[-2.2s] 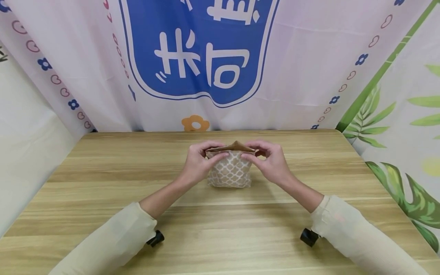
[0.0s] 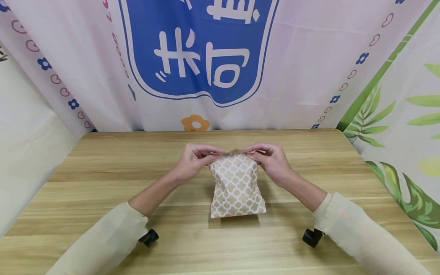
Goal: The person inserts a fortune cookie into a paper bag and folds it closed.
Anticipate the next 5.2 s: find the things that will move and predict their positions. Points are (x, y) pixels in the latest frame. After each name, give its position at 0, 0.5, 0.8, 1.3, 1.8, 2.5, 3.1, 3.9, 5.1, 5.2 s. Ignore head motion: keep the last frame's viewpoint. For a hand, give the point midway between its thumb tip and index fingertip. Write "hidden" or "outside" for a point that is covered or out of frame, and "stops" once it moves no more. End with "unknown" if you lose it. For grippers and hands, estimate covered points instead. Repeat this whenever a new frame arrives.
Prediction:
brown paper bag with white lattice pattern: (236, 184) (233, 184) (233, 182) (232, 176) (231, 175) (230, 177) (231, 179) (233, 176) stops
left hand: (215, 155) (211, 158) (210, 158) (214, 156) (216, 156) (237, 157) (237, 157) (222, 156) (214, 154) (214, 154)

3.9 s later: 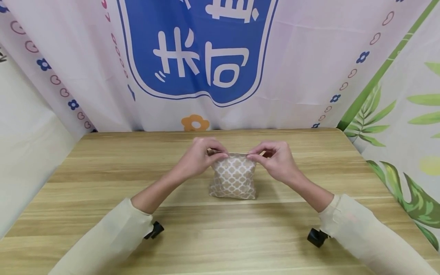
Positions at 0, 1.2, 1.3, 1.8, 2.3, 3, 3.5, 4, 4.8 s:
left hand: (222, 156) (213, 154) (213, 154) (215, 153) (234, 152) (236, 155) (228, 154) (221, 152) (214, 148)
right hand: (243, 157) (245, 155) (244, 155) (243, 155) (243, 153) (244, 154) (244, 156) (245, 155) (244, 148)

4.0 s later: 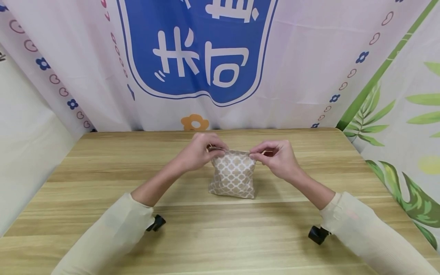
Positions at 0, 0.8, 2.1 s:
left hand: (220, 152) (214, 148) (210, 159)
right hand: (245, 154) (244, 147) (235, 160)

